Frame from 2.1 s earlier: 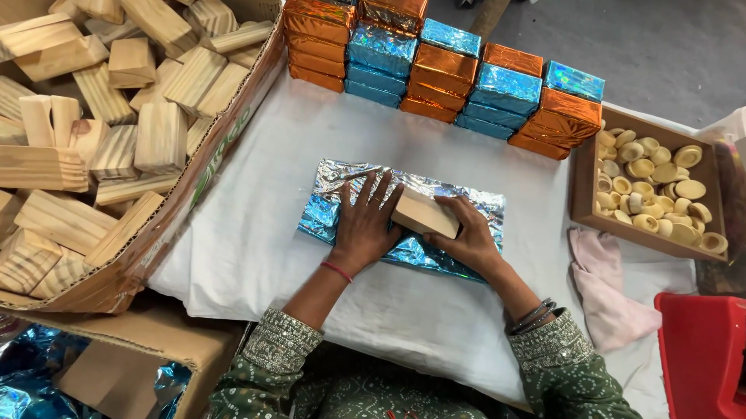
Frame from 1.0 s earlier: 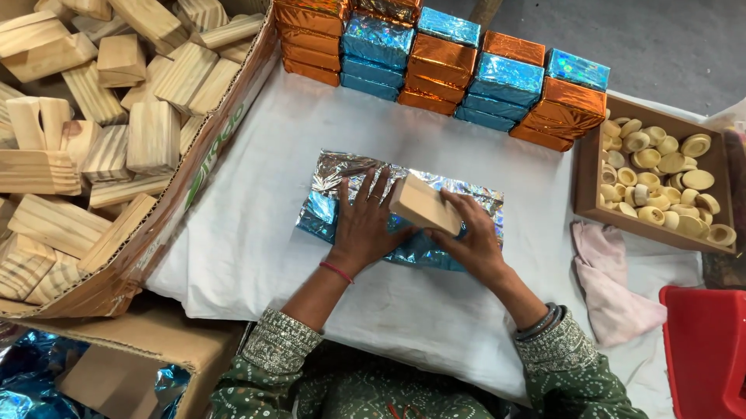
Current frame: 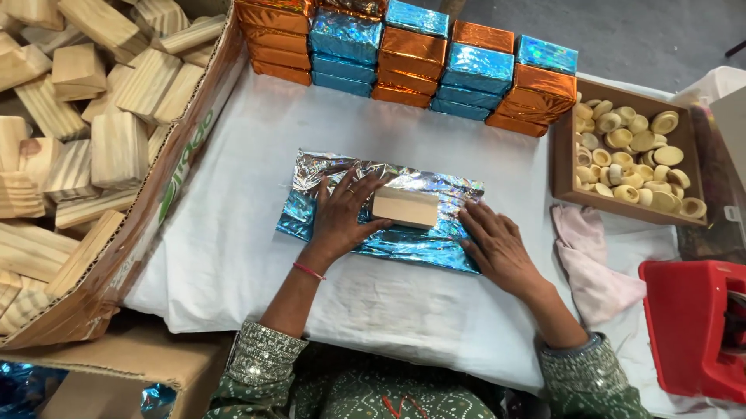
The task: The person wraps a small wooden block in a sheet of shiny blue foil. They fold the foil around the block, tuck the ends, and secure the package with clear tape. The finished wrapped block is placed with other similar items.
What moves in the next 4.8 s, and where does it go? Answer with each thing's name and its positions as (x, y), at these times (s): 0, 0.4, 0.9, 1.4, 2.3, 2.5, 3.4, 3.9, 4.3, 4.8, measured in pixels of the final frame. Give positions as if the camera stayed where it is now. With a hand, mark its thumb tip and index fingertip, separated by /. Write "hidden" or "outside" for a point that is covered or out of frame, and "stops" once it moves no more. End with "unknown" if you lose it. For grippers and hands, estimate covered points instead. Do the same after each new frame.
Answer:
shiny blue and silver foil sheet: (382, 212) (382, 212) (382, 212) (382, 212) (382, 213) (383, 214) (384, 210) (385, 204) (386, 196) (392, 197)
left hand: (393, 226)/(382, 181) (391, 229)/(384, 177) (384, 221)/(387, 189) (381, 219)/(388, 193) (379, 235)/(390, 192) (380, 233)/(388, 189) (368, 260)/(373, 239) (369, 234)/(368, 229) (372, 221)/(366, 218) (380, 211)/(366, 208)
right hand: (463, 244)/(463, 209) (418, 273)/(417, 223) (409, 265)/(408, 218) (412, 268)/(404, 241) (450, 232)/(449, 227) (456, 231)/(453, 226) (424, 267)/(415, 248) (426, 258)/(422, 242) (435, 229)/(439, 227) (437, 223)/(441, 227)

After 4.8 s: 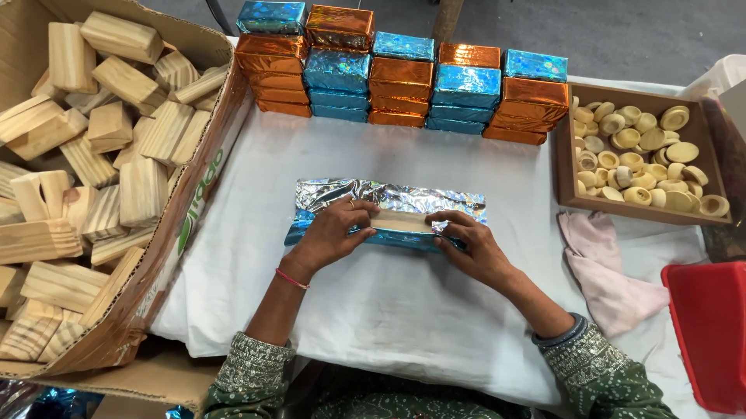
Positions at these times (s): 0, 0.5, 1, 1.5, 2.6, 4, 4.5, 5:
left hand: (376, 234)/(362, 232) (376, 233)/(367, 231) (343, 221)/(326, 219) (415, 281)/(414, 239) (285, 224)/(284, 217) (400, 225)/(399, 207) (402, 222)/(402, 204) (405, 224)/(394, 170)
right hand: (434, 241)/(440, 244) (439, 236)/(444, 215) (401, 230)/(412, 215) (413, 229)/(415, 211) (406, 230)/(415, 216) (437, 200)/(440, 183) (432, 200)/(436, 185) (434, 219)/(428, 213)

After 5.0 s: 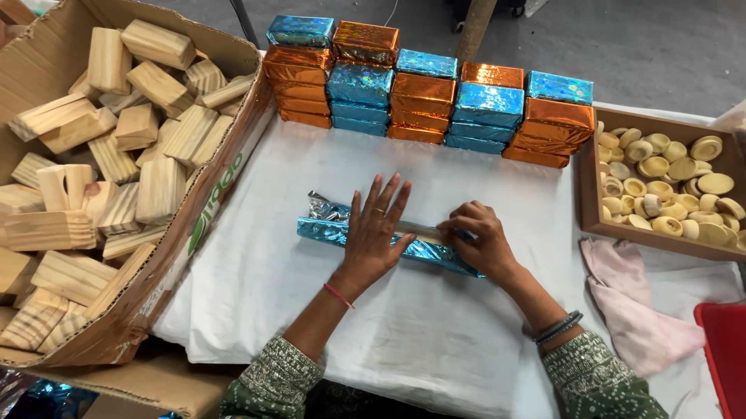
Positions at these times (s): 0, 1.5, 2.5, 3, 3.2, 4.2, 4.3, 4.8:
left hand: (416, 239)/(408, 184) (413, 239)/(420, 229) (409, 237)/(408, 232) (390, 239)/(394, 219) (392, 243)/(395, 234) (414, 244)/(420, 238) stops
right hand: (446, 236)/(440, 229) (446, 261)/(453, 250) (432, 249)/(427, 235) (431, 249)/(426, 240) (432, 249)/(427, 240) (463, 248)/(458, 233) (478, 241)/(471, 230) (465, 251)/(461, 243)

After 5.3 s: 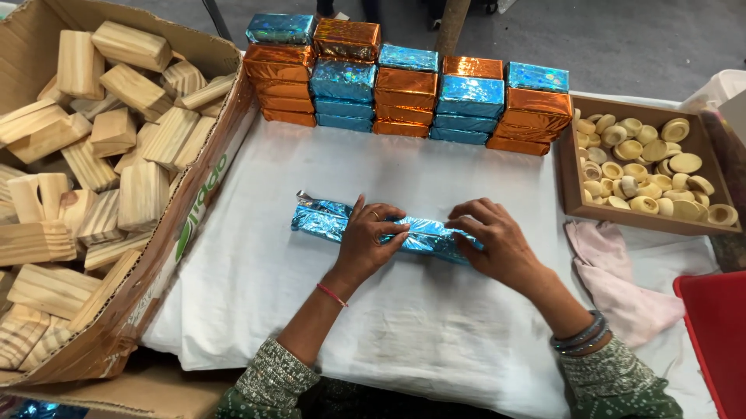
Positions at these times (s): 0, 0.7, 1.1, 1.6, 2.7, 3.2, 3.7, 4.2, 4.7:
shiny blue and silver foil sheet: (397, 234) (396, 236) (395, 233) (398, 235) (391, 237) (401, 238) (384, 241) stops
left hand: (406, 235)/(408, 231) (372, 217)/(373, 211) (363, 216)/(365, 210) (401, 234)/(400, 228) (397, 233)/(397, 229) (396, 236)/(395, 231) (386, 243)/(383, 233) (372, 237)/(369, 228) (376, 239)/(375, 231)
right hand: (456, 242)/(447, 230) (424, 246)/(418, 235) (425, 245)/(419, 235) (428, 246)/(429, 230) (446, 244)/(433, 232) (486, 259)/(474, 239) (681, 335)/(679, 318) outside outside

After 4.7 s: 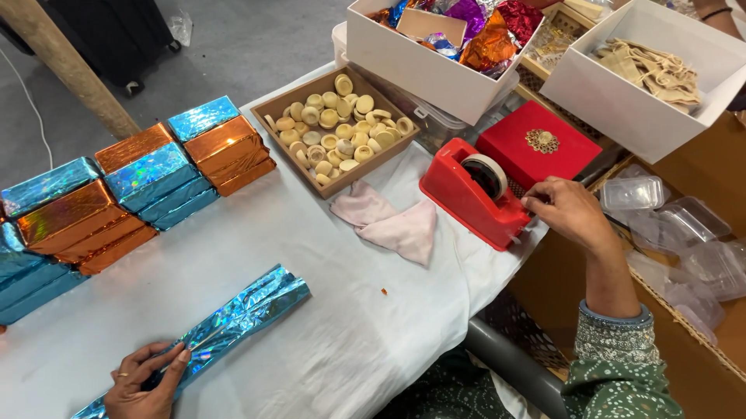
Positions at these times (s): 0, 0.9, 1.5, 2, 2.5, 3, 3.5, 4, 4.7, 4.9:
shiny blue and silver foil sheet: (194, 351) (193, 349) (198, 344) (237, 295) (196, 335) (193, 340) (197, 336) (199, 334) (203, 334) (204, 332)
piece of clear tape: (523, 206) (537, 206) (550, 222) (404, 265) (200, 326) (184, 329) (198, 331) (195, 328) (195, 324) (198, 320)
left hand: (186, 358)/(179, 352) (185, 358)/(177, 351) (190, 350)/(182, 343) (230, 293)/(225, 286) (204, 320)/(202, 316) (198, 327)/(198, 325) (195, 328)/(194, 327) (207, 321)/(205, 320) stops
right hand: (525, 202)/(531, 199) (545, 200)/(548, 204) (557, 223)/(555, 220) (420, 279)/(418, 272) (215, 326)/(211, 326) (200, 332)/(200, 324) (206, 331)/(212, 329) (207, 328)/(214, 327) (198, 327)/(212, 319) (205, 315)/(211, 307)

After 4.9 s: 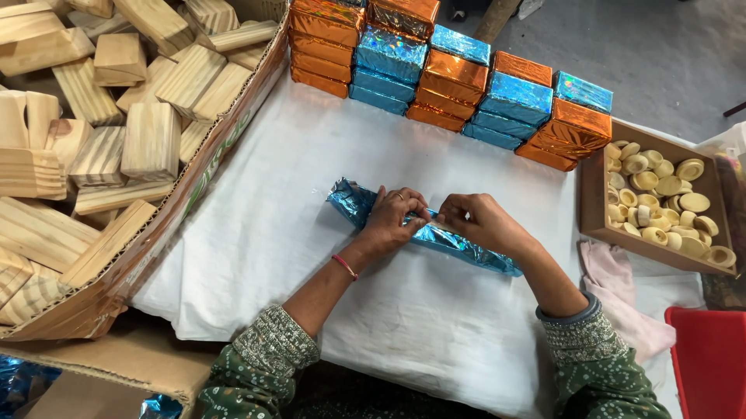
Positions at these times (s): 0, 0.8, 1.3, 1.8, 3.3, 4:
right hand: (442, 220)/(445, 219) (447, 228)/(450, 229) (450, 222)/(452, 222) (435, 230)/(432, 227) (471, 208)/(485, 207) (480, 267)/(489, 223)

